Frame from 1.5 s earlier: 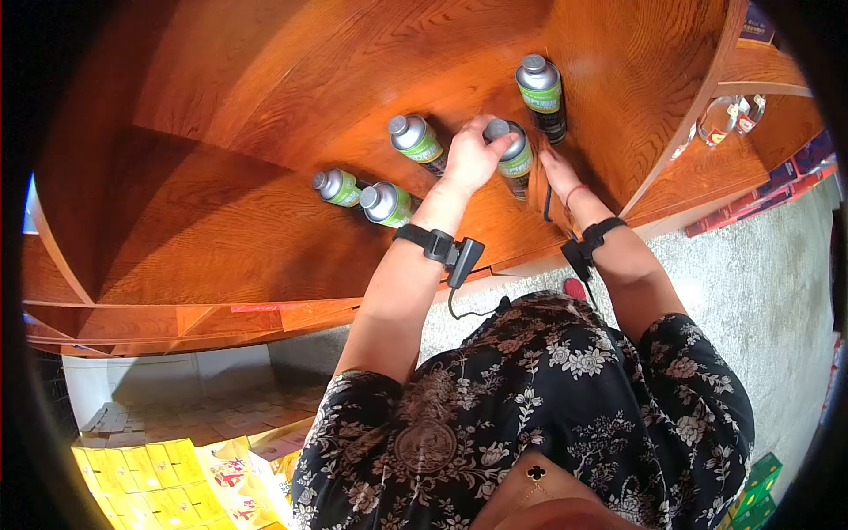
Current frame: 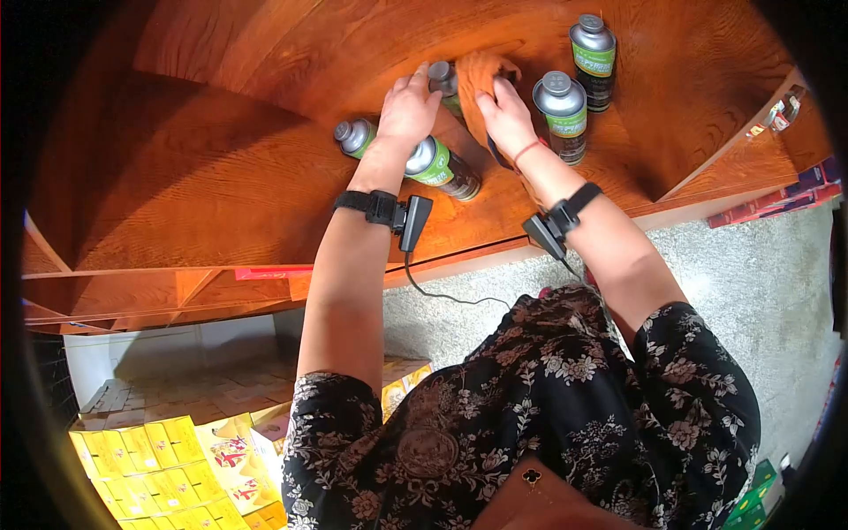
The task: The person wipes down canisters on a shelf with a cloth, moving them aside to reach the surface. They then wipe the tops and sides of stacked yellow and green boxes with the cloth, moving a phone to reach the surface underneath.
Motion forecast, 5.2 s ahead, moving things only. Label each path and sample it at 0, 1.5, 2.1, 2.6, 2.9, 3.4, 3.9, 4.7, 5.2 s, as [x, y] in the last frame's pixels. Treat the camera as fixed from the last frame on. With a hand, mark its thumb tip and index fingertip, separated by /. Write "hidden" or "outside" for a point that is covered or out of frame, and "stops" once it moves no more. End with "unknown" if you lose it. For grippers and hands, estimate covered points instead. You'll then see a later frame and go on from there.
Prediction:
orange cloth: [482, 87] [484, 82] [497, 106] [506, 150] [510, 166] [513, 181] [416, 221] [497, 161] [542, 196]
green and black canister: [448, 86] [448, 83] [457, 90] [463, 100] [458, 104] stops
left hand: [437, 93]/[419, 66] [424, 104]/[434, 73] [427, 102]/[435, 72] [435, 95]/[437, 69] [390, 157]/[365, 135] [435, 231]/[410, 219] [427, 256]/[406, 244] [457, 261]/[439, 243] [468, 255]/[453, 234]
right hand: [479, 93]/[486, 83] [479, 87]/[482, 84] [486, 105]/[493, 107] [500, 153]/[508, 148] [505, 178]/[494, 160] [520, 196]/[502, 180] [430, 244]/[412, 231] [498, 184]/[487, 167] [549, 215]/[535, 193]

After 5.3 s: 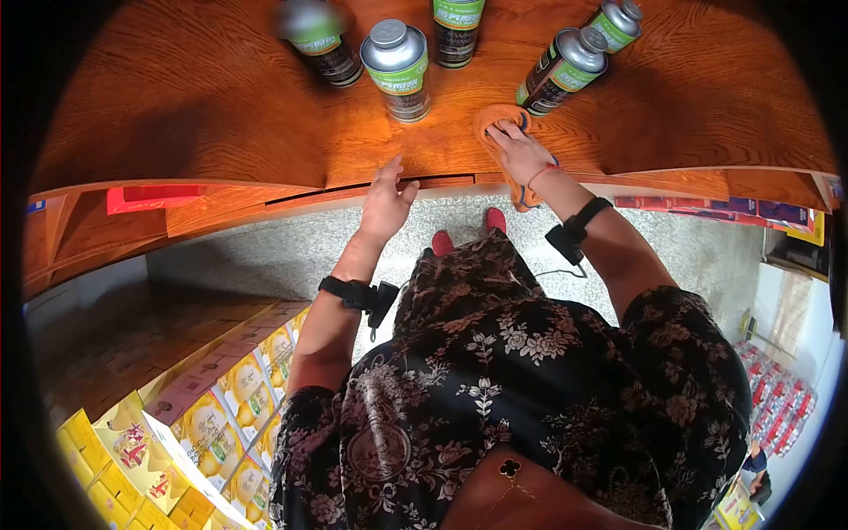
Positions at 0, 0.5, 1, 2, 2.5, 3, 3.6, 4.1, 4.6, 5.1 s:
orange cloth: [501, 130] [538, 157] [579, 104] [575, 137] [573, 123] [657, 69] [593, 73] [601, 57] [597, 72] [583, 88]
green and black canister: [612, 28] [612, 28] [612, 28] [623, 42] [617, 38] [626, 22] [612, 30] [608, 29] [611, 29] [622, 38]
left hand: [414, 185]/[396, 157] [494, 174]/[473, 141] [532, 172]/[508, 134] [646, 27]/[635, 1] [638, 22]/[623, 6] [635, 26]/[625, 11] [626, 23]/[608, 3] [623, 24]/[605, 2] [630, 24]/[612, 2] [644, 29]/[628, 7]
right hand: [503, 153]/[491, 127] [546, 181]/[531, 160] [572, 120]/[565, 97] [573, 155]/[563, 133] [570, 131]/[563, 113] [656, 87]/[663, 69] [598, 74]/[599, 67] [607, 60]/[609, 53] [602, 73]/[605, 67] [579, 95]/[582, 91]

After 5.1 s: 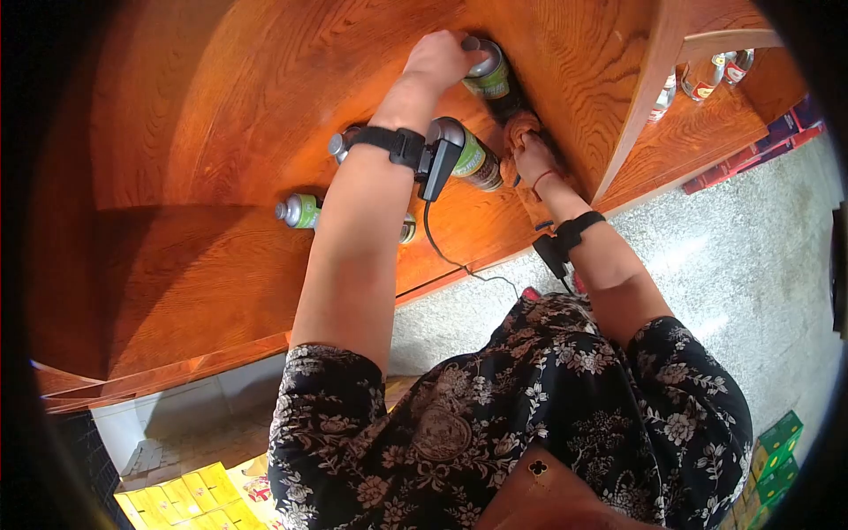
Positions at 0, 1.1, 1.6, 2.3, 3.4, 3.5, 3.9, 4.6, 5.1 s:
orange cloth: [519, 135] [507, 186] [522, 170] [534, 208] [457, 260] [492, 247] [630, 252] [628, 180] [665, 162]
green and black canister: [490, 74] [492, 99] stops
left hand: [484, 55]/[464, 43] [430, 150]/[410, 122] [431, 152]/[411, 125] [416, 213]/[392, 185] [431, 302]/[418, 284] [449, 299]/[438, 279] [506, 286]/[492, 266] [567, 289]/[551, 269] [595, 268]/[580, 246]
right hand: [515, 147]/[524, 136] [469, 104]/[448, 86] [500, 128]/[493, 115] [527, 202]/[526, 180] [468, 268]/[452, 259] [501, 253]/[484, 242] [626, 237]/[612, 233] [630, 205]/[617, 179] [657, 189]/[642, 172]

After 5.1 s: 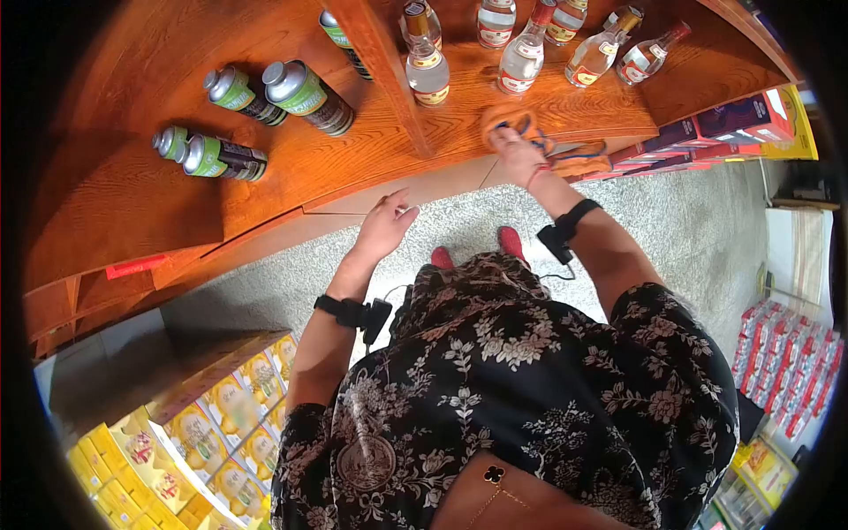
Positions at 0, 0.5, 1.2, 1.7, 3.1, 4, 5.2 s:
orange cloth: [519, 130] [458, 130] [514, 215] [453, 269] [282, 514] [276, 523] outside
left hand: [415, 212]/[406, 192] [462, 211]/[449, 190] [362, 264]/[352, 249] [350, 388]/[342, 378] outside outside outside
right hand: [504, 153]/[492, 136] [460, 85]/[465, 61] [510, 198]/[510, 199] [452, 259]/[436, 261] [278, 515]/[281, 514] [270, 523]/[272, 522] outside/[273, 528]

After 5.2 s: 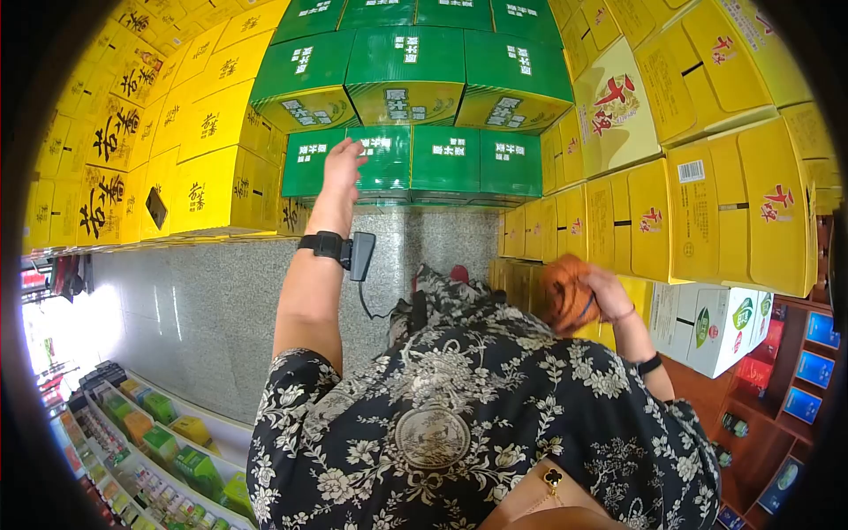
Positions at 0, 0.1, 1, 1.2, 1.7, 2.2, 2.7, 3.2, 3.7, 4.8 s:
orange cloth: [567, 291] [565, 261] [522, 36] [510, 59] [522, 49] [525, 53] [546, 71] [543, 41] [531, 23] [509, 36]
left hand: [358, 141]/[349, 137] [355, 145]/[345, 143] [305, 49]/[297, 50] [315, 55]/[300, 53] [321, 53]/[302, 49] unknown
right hand: [581, 274]/[571, 270] [580, 249]/[569, 245] [546, 4]/[540, 5] [521, 47]/[531, 35] [511, 45]/[519, 34] [505, 52]/[524, 43] [531, 58]/[548, 51] [525, 19]/[538, 13] [508, 5]/outside [509, 57]/[506, 41]

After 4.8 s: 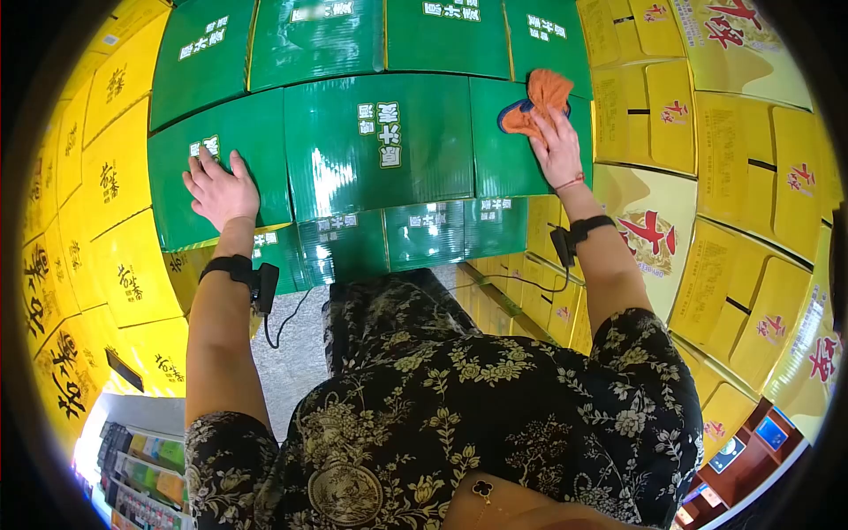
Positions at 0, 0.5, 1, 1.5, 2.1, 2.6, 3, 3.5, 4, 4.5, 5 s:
orange cloth: [538, 102] [521, 91] [548, 111] [571, 120] [560, 64] [563, 8] outside outside outside [382, 18] outside
right hand: [532, 139]/[533, 113] [491, 117]/[503, 97] [536, 140]/[541, 118] [548, 136]/[559, 120] [545, 82]/[552, 65] [548, 14]/[553, 2] outside [465, 24]/[456, 5] outside [392, 55]/[375, 36] [442, 1]/outside

